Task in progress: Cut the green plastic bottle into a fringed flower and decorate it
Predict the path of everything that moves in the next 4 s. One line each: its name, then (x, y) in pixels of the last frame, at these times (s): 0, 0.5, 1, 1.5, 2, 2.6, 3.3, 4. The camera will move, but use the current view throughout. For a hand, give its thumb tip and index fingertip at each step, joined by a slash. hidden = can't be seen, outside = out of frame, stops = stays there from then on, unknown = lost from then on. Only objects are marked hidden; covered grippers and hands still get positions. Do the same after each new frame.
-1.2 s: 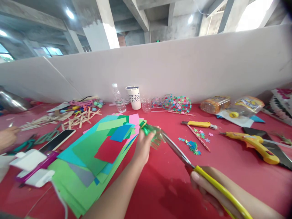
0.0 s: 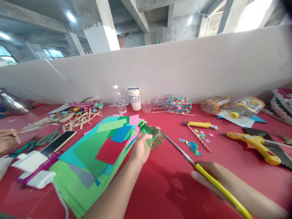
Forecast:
green plastic bottle top: (152, 134) (151, 132) (153, 134) (156, 135) (157, 136) (157, 136) (160, 137) (161, 138)
yellow-handled scissors: hidden (196, 165) (194, 170) (195, 173) (195, 173) (195, 172) (196, 174) (196, 176)
left hand: (153, 136)/(153, 126) (154, 131)/(152, 126) (157, 131)/(155, 128) (159, 133)/(156, 130) (161, 133)/(161, 130) (161, 134)/(156, 130) (163, 135)/(159, 131) (164, 137)/(161, 132)

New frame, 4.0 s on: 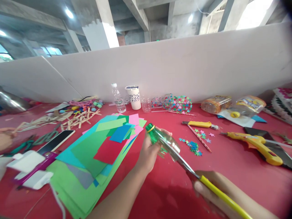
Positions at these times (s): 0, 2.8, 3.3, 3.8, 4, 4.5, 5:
left hand: (164, 137)/(161, 132) (164, 137)/(162, 132) (165, 138)/(164, 133) stops
right hand: (193, 181)/(193, 190) (196, 189)/(194, 196) (185, 183)/(201, 201) (186, 180)/(203, 199) (185, 181)/(203, 200) (190, 178)/(199, 197) (185, 177)/(204, 196)

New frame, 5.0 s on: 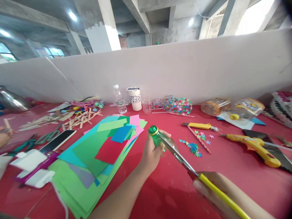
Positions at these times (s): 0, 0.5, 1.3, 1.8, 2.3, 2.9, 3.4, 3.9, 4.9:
green plastic bottle top: (160, 138) (157, 136) (161, 142) (161, 142) (151, 134) (158, 140) (156, 141) (158, 138) (153, 131)
yellow-handled scissors: (196, 174) (193, 170) (192, 162) (191, 163) (198, 170) (188, 181) (184, 180) (187, 167) (193, 164)
left hand: (166, 140)/(166, 135) (163, 139)/(161, 133) (158, 137)/(162, 132) (159, 145)/(160, 132) (151, 129)/(153, 125) (155, 135)/(158, 126) (153, 135)/(157, 126) (163, 144)/(150, 120) (147, 126)/(147, 119)
right hand: (185, 177)/(204, 197) (192, 178)/(196, 193) (185, 170)/(200, 182) (184, 172)/(200, 182) (198, 187)/(208, 194) (187, 199)/(197, 196) (187, 198)/(194, 196) (188, 175)/(195, 174) (190, 174)/(197, 186)

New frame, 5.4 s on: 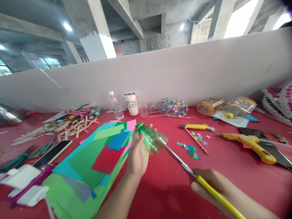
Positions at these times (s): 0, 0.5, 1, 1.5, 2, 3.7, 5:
yellow-handled scissors: (193, 175) (192, 176) (192, 179) (191, 178) (191, 178) (193, 181) (193, 178)
left hand: (144, 133)/(145, 124) (143, 135)/(144, 125) (142, 136)/(144, 127) (141, 136)/(142, 126) (143, 136)/(143, 125) (144, 136)/(144, 125) (148, 140)/(148, 127)
right hand: (188, 187)/(200, 197) (187, 188)/(196, 196) (189, 194)/(197, 200) (188, 190)/(194, 195) (188, 190)/(195, 198) (187, 191)/(195, 202) (188, 189)/(197, 200)

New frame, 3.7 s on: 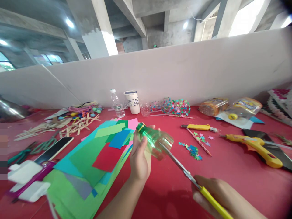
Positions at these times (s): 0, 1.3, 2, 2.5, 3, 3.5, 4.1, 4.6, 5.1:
green plastic bottle top: (156, 139) (156, 139) (161, 144) (164, 146) (167, 149) (169, 150) (159, 141) (154, 138) (155, 138)
left hand: (145, 135)/(146, 124) (150, 139)/(149, 126) (160, 147)/(157, 131) (163, 150)/(160, 134) (168, 154)/(165, 135) (171, 157)/(168, 141) (158, 143)/(157, 134) (154, 144)/(150, 127) (155, 144)/(150, 128)
right hand: (189, 191)/(196, 202) (190, 190)/(198, 200) (191, 191)/(202, 203) (190, 188)/(201, 203) (189, 187)/(200, 202) (189, 185)/(199, 201) (191, 188)/(199, 203) (188, 190)/(195, 197) (190, 187)/(196, 197)

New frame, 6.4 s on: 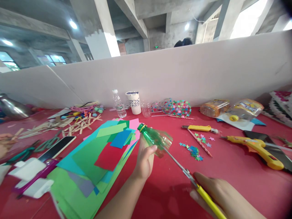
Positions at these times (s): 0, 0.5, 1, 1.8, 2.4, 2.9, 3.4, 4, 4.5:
green plastic bottle top: (156, 138) (156, 138) (156, 138) (161, 141) (165, 144) (170, 149) stops
left hand: (156, 145)/(152, 128) (156, 144)/(152, 128) (156, 146)/(151, 128) (162, 150)/(160, 136) (170, 156)/(167, 139) (174, 161)/(170, 144) (175, 161)/(172, 146) (176, 162)/(173, 149) (172, 156)/(171, 140)
right hand: (191, 188)/(197, 199) (190, 188)/(195, 198) (190, 190)/(196, 199) (189, 188)/(199, 201) (192, 187)/(199, 201) (189, 186)/(199, 201) (187, 186)/(195, 200) (185, 186)/(196, 203) (194, 183)/(197, 199)

